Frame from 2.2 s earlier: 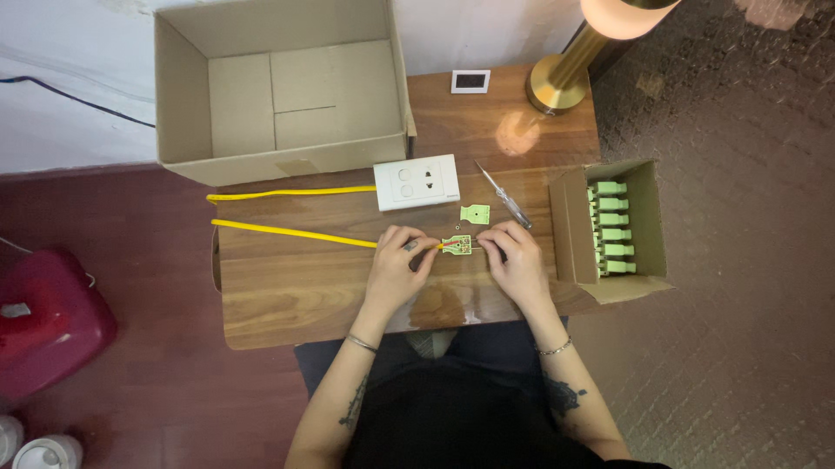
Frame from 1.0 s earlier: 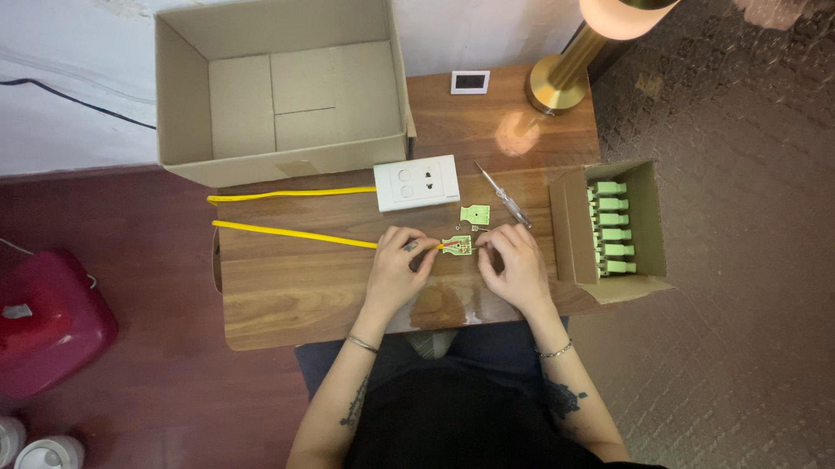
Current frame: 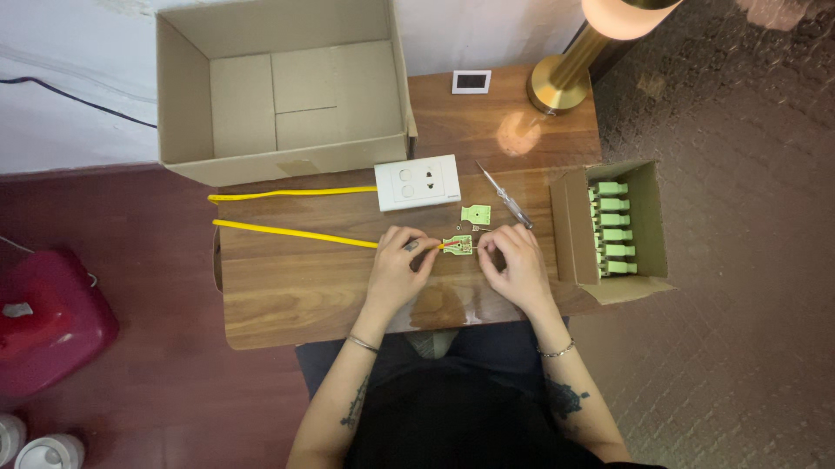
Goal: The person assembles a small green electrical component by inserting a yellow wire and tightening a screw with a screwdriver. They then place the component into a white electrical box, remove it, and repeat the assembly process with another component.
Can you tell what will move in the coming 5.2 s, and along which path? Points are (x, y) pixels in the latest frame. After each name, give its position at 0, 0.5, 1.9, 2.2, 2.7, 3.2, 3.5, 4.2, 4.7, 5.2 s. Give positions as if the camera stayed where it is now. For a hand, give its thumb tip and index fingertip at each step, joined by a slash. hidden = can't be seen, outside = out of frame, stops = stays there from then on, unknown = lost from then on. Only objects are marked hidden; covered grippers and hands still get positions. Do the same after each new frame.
left hand: (432, 251)/(434, 246) (432, 250)/(434, 245) (411, 221)/(415, 222) (407, 220)/(412, 217) (398, 224)/(404, 220) (396, 224)/(403, 220) (409, 228)/(413, 225) (452, 256)/(451, 236) stops
right hand: (476, 253)/(479, 250) (486, 242)/(486, 237) (464, 256)/(466, 234) (466, 255)/(466, 234) (464, 255)/(466, 235) (465, 255)/(466, 234) (465, 256)/(467, 234) (483, 239)/(484, 237) (473, 250)/(472, 247) (475, 246)/(474, 241)

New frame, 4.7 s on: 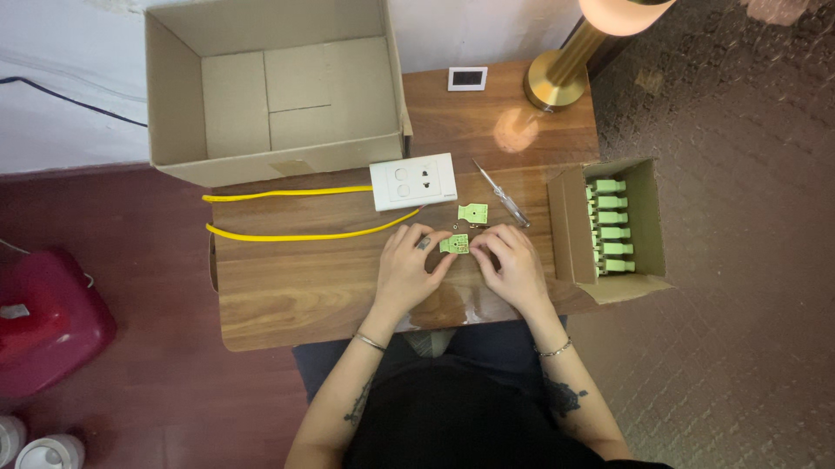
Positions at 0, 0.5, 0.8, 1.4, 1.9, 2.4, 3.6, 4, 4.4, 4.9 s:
green plug cover: (474, 212) (474, 212) (474, 212) (474, 212) (474, 212) (474, 212) (479, 223) (481, 223) (458, 246) (457, 246)
metal plug prong: (475, 227) (475, 227) (476, 227) (476, 232) (472, 243) (474, 242) (474, 244) (474, 245) hidden hidden
right hand: (470, 249)/(469, 246) (472, 245)/(471, 240) (482, 233)/(478, 229) (482, 234)/(480, 231) (471, 243)/(472, 242) (483, 234)/(473, 226) (476, 234)/(488, 215) (476, 235)/(487, 215) (460, 256)/(461, 234) (457, 258)/(460, 238)

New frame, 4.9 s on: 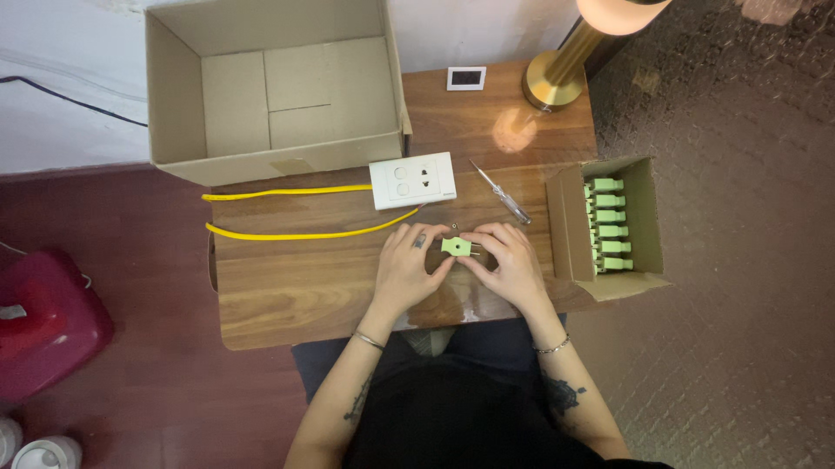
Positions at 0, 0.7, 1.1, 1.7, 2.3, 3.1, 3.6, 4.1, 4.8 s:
small metal nut: (454, 225) (454, 225) (454, 225) (453, 227) (439, 240) (456, 245) hidden hidden hidden
left hand: (447, 263)/(446, 232) (449, 253)/(442, 243) (449, 255)/(444, 245) (456, 254)/(449, 230) (434, 239)/(435, 231) (446, 249)/(449, 245) (451, 252)/(452, 244) (453, 257)/(456, 243) (444, 252)/(456, 240)

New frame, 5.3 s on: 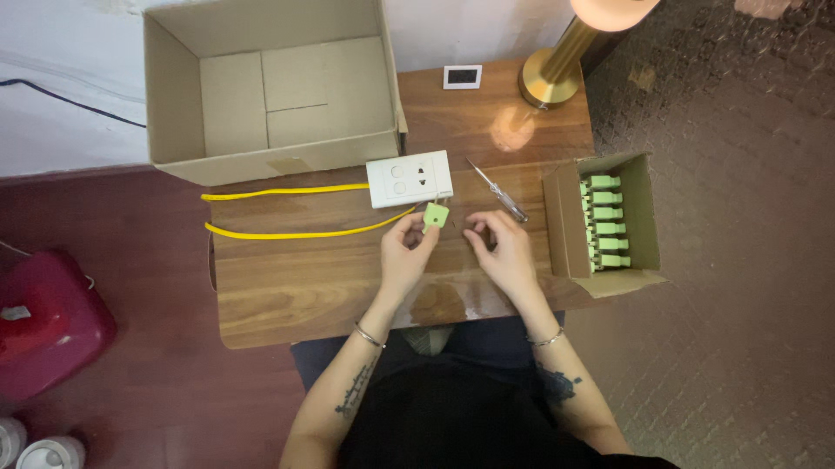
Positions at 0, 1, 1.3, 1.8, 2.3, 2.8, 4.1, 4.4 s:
clear-handled screwdriver: (497, 191) (497, 191) (497, 191) (497, 191) (497, 191) (497, 190) (475, 244) (474, 245)
small metal screw: (465, 232) (461, 216) (456, 209) (443, 221) (442, 222) (442, 223) hidden hidden
right hand: (463, 233)/(464, 220) (459, 217)/(461, 216) (459, 210)/(452, 209) (446, 218)/(442, 220) (441, 220)/(437, 221) (489, 207)/(495, 195) (484, 259)/(479, 248) (483, 259)/(476, 248)

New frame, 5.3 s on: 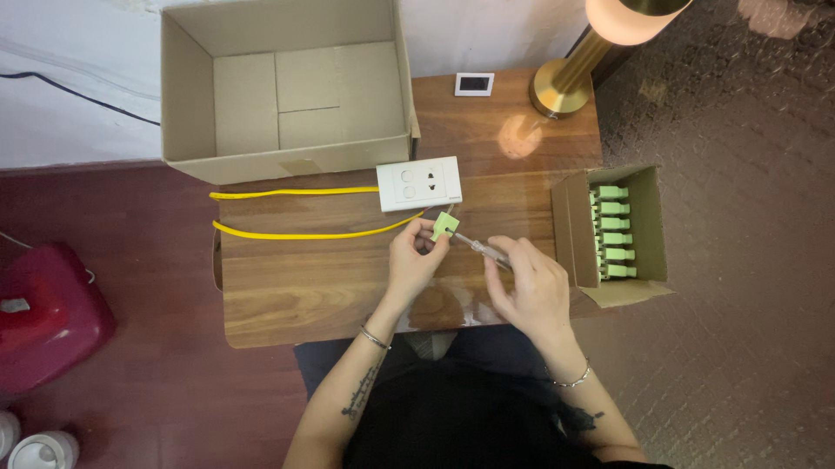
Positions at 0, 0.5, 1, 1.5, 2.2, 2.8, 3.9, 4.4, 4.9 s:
right hand: (487, 260)/(487, 243) (487, 262)/(483, 238) (487, 256)/(487, 228) (479, 255)/(479, 238) (479, 257)/(476, 230) (484, 257)/(481, 236) (478, 254)/(484, 249) (485, 257)/(480, 252) (482, 249)/(491, 253)

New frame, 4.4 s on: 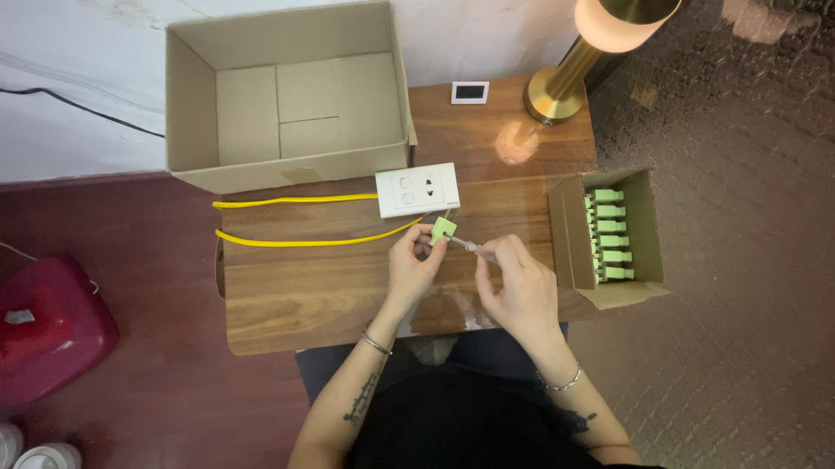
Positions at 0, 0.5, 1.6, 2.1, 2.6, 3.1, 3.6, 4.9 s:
green plug base: (444, 231) (444, 231) (444, 232) (444, 233) (445, 234) (445, 232) (446, 230) (627, 190)
green plug cover: (444, 228) (444, 229) (445, 230) (446, 231) (446, 232) (446, 230) (446, 228) (628, 188)
clear-handled screwdriver: (475, 249) (476, 249) (476, 250) (476, 249) (476, 249) (479, 249) (506, 225) (518, 203)
left hand: (440, 239)/(437, 229) (438, 238)/(437, 228) (439, 240)/(438, 230) (439, 242)/(438, 230) (441, 243)/(439, 230) (444, 244)/(439, 230) (443, 236)/(439, 229) (618, 197)/(626, 176)
right hand: (482, 261)/(478, 256) (480, 253)/(488, 257) (477, 261)/(483, 256) (468, 253)/(486, 254) (467, 250)/(487, 258) (475, 245)/(493, 259) (506, 233)/(514, 232) (639, 224)/(627, 202)

